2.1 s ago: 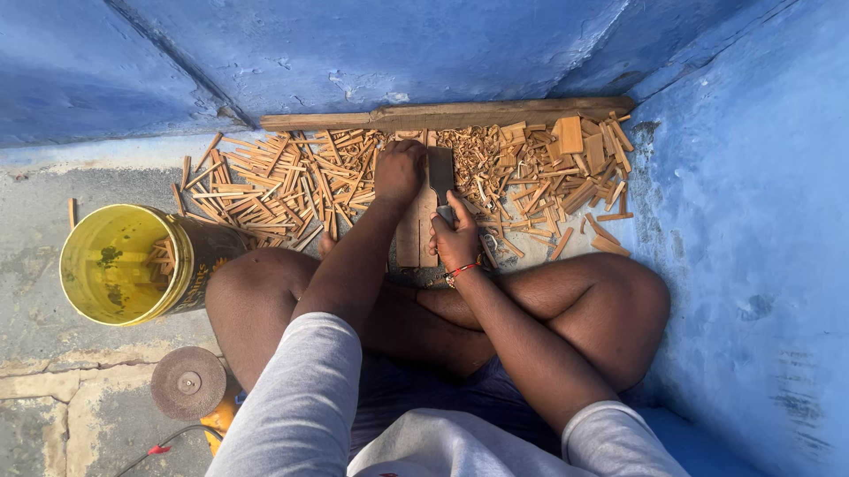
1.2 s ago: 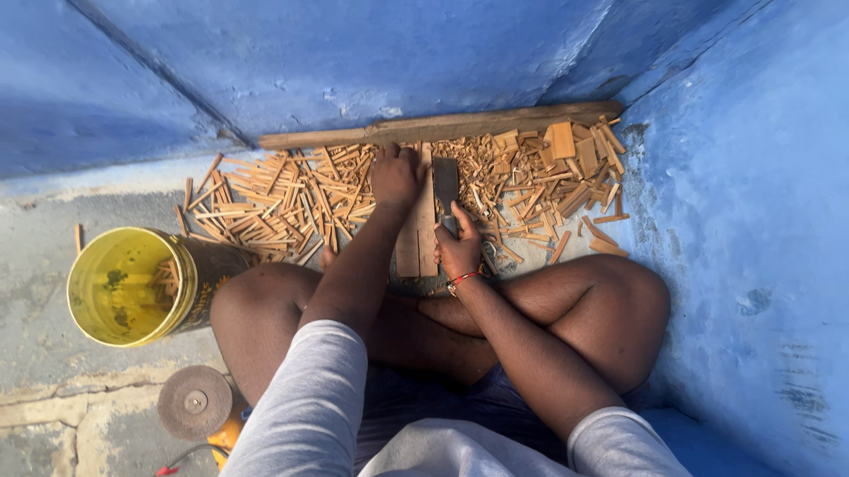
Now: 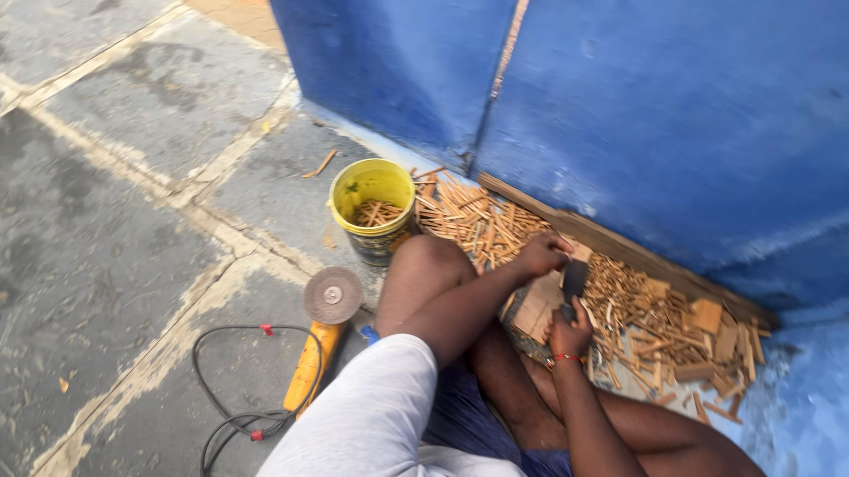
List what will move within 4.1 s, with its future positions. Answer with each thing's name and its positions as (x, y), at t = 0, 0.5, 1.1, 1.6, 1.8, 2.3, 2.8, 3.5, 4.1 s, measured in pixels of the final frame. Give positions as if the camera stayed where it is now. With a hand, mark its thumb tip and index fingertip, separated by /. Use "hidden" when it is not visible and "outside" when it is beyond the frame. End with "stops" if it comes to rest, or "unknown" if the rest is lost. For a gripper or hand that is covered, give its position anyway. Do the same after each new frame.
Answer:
wide-bladed chisel: (570, 294) (573, 302) (582, 304) (583, 301) (580, 298) (576, 297) (604, 302) (596, 305) (605, 317)
thin wooden stick: (564, 250) (560, 262) (587, 270) (591, 270) (583, 264) (582, 250) (588, 242) (589, 237) (582, 257)
left hand: (569, 260)/(569, 254) (565, 266)/(574, 258) (579, 266)/(595, 262) (575, 261)/(584, 258) (574, 257)/(584, 257) (576, 238)/(587, 237) (584, 225)/(585, 228) (578, 225)/(581, 230) (582, 248)/(590, 239)
right hand: (554, 310)/(573, 294) (560, 309)/(571, 298) (567, 318)/(585, 306) (567, 311)/(585, 301) (563, 310)/(583, 300) (563, 309)/(579, 294) (587, 311)/(608, 296) (583, 311)/(602, 300) (591, 327)/(609, 315)

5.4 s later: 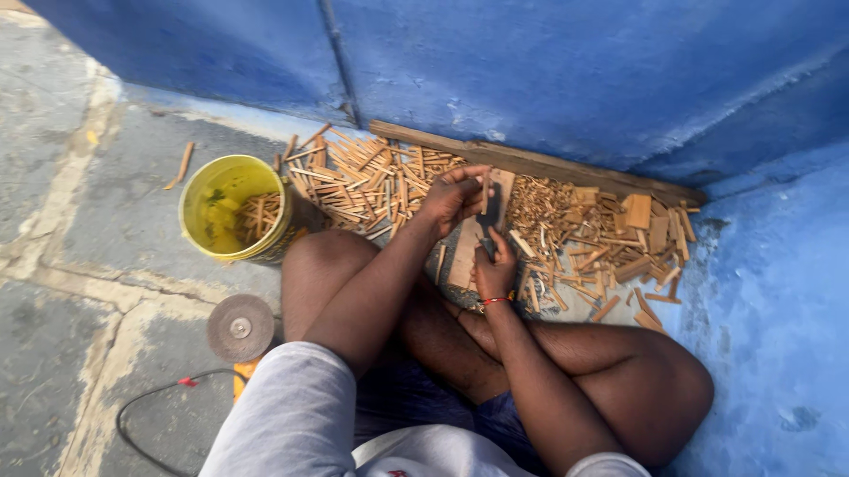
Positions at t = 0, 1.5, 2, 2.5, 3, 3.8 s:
wide-bladed chisel: (488, 227) (487, 228) (483, 232) (493, 231) (501, 227) (502, 212)
thin wooden stick: (486, 192) (439, 170) hidden hidden hidden hidden
flat rectangular wood block: (637, 212) (637, 212) (637, 212) (637, 212) (637, 212) (664, 244)
left hand: (479, 178)/(487, 170) (428, 163)/(436, 150) (211, 199)/(203, 169) (492, 220)/(503, 195) (614, 247)/(630, 240) (636, 225)/(652, 216)
right hand: (477, 245)/(487, 227) (474, 247)/(486, 229) (470, 250)/(484, 233) (480, 253)/(493, 234) (496, 245)/(485, 238) (500, 237)/(469, 238)

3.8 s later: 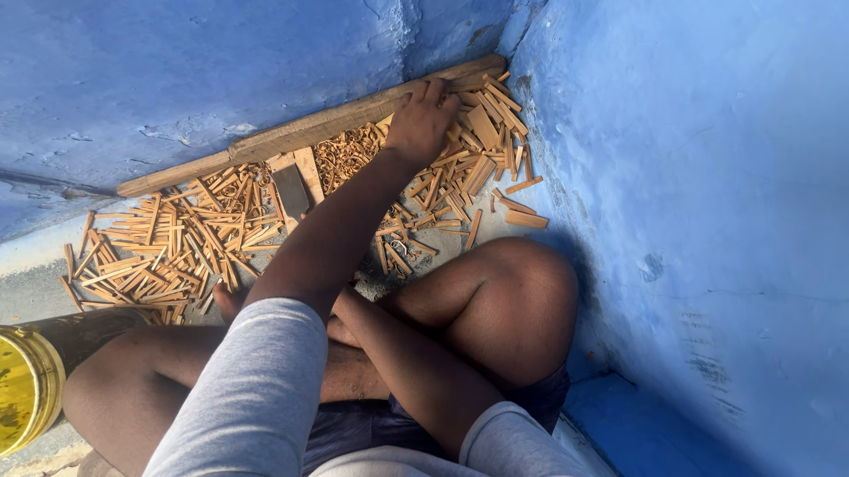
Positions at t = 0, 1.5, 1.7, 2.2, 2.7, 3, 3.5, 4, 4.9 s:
wide-bladed chisel: (295, 201) (289, 206) (285, 218) (267, 263) (238, 239) (243, 242) (243, 231) (247, 222) (253, 230)
small wood piece: hidden (382, 168) (290, 214) (257, 227) (297, 245) (290, 248) (301, 250) (292, 251) (288, 244)
flat rectangular wood block: (483, 127) (486, 186) stops
left hand: (441, 127)/(452, 105) (391, 179)/(389, 160) (292, 225)/(286, 207) (251, 228)/(252, 224) (288, 256)/(296, 248) (285, 259)/(295, 247) (295, 258)/(299, 251) (291, 258)/(293, 256) (285, 252)/(289, 244)
right hand: (306, 231)/(283, 247) (288, 245)/(298, 219) (300, 250)/(308, 221) (254, 280)/(247, 241) (214, 195)/(237, 191) (217, 202)/(239, 208) (206, 212)/(232, 209) (212, 213)/(235, 214) (224, 198)/(242, 198)

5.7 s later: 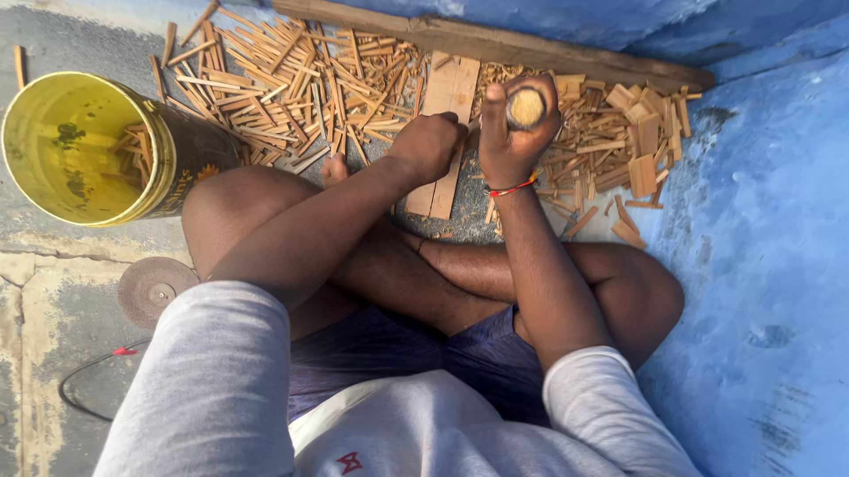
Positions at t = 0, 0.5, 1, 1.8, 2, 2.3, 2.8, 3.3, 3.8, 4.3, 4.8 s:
wide-bladed chisel: (501, 123) (504, 124) (497, 131) (499, 126) (491, 128) (491, 127) (607, 119) (574, 117) (510, 120) (515, 111) (509, 114)
small wood piece: (463, 138) (460, 143) (461, 143) (452, 140) (451, 146) (451, 147) (454, 139) (449, 147) (455, 146) (449, 143) (447, 145)
left hand: (448, 150)/(460, 146) (439, 153)/(447, 148) (442, 155)/(451, 151) (441, 149)/(445, 142) (444, 154)/(447, 148) (443, 153)/(447, 149) (446, 145)/(453, 134) (447, 151)/(444, 140) (452, 153)/(451, 142) (446, 151)/(444, 145) (448, 152)/(438, 147)
right hand: (492, 85)/(510, 98) (501, 83)/(514, 90) (487, 95)/(502, 102) (511, 92)/(524, 100) (498, 93)/(511, 101) (486, 95)/(501, 103) (663, 82)/(689, 64) (606, 76)/(623, 65) (504, 88)/(514, 98) (490, 98)/(501, 98) (485, 100)/(496, 101)

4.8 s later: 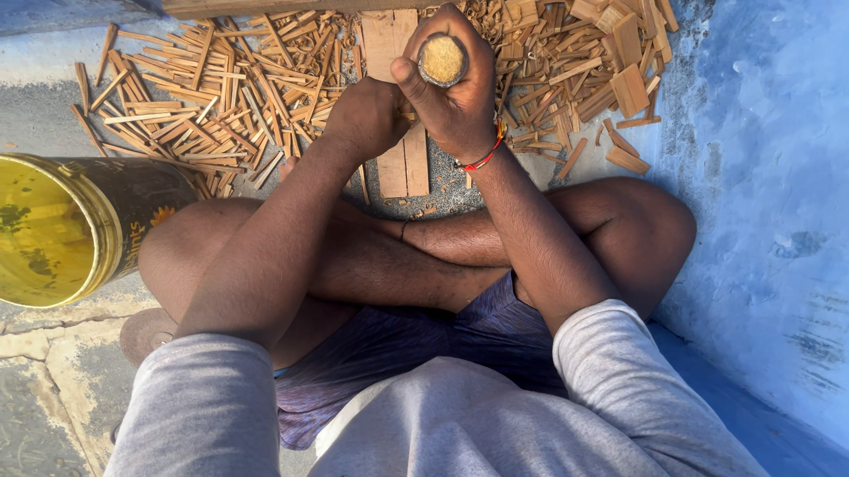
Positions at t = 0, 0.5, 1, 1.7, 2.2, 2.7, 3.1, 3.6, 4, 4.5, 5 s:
wide-bladed chisel: (432, 76) (440, 70) (431, 84) (435, 82) (435, 87) (431, 91) (433, 95) (437, 87) (431, 85) (435, 78) (429, 88)
left hand: (407, 122)/(396, 120) (412, 119)/(398, 117) (408, 115)/(400, 112) (402, 118)/(412, 99) (408, 115)/(412, 106) (409, 114)/(411, 102) (406, 115)/(412, 101) (403, 117)/(412, 100) (403, 113)/(411, 101) (399, 124)/(411, 110) (403, 125)/(409, 108)
right hand: (397, 66)/(417, 62) (400, 64)/(420, 57) (392, 62)/(418, 60) (419, 30)/(437, 43) (429, 48)/(446, 55) (423, 62)/(444, 68) (434, 58)/(451, 63) (431, 58)/(450, 67) (424, 53)/(444, 56) (438, 23)/(453, 39) (428, 40)/(443, 55)

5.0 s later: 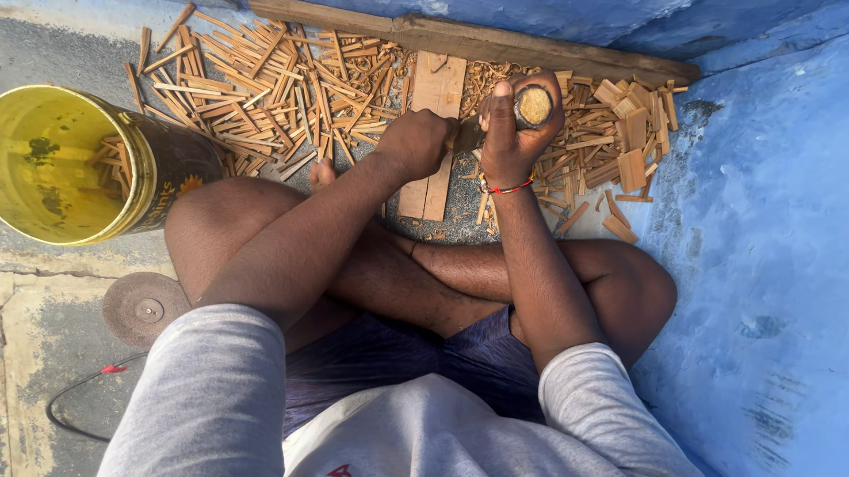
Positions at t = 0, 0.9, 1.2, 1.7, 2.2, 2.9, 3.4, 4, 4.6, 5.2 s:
wide-bladed chisel: (492, 123) (496, 125) (498, 134) (500, 124) (508, 122) (558, 105) (555, 108) (541, 110) (500, 122) (512, 96)
small wood piece: (450, 140) (457, 135) (461, 142) (457, 130) (451, 128) (469, 138) (462, 128) (453, 140) (451, 141) (445, 137)
left hand: (439, 151)/(447, 136) (442, 144)/(453, 126) (448, 145)/(453, 131) (446, 138)/(451, 127) (441, 134)/(444, 122) (459, 139)/(459, 131) (457, 130)/(455, 123) (447, 144)/(442, 138) (449, 146)/(445, 138) (441, 140)/(441, 138)
right hand: (503, 83)/(510, 98) (496, 101)/(510, 108) (501, 111)/(519, 112) (505, 109)/(517, 113) (518, 86)/(528, 95) (605, 60)/(601, 83) (619, 64)/(607, 83) (606, 63)/(588, 84) (519, 83)/(523, 98) (535, 89)/(500, 78)

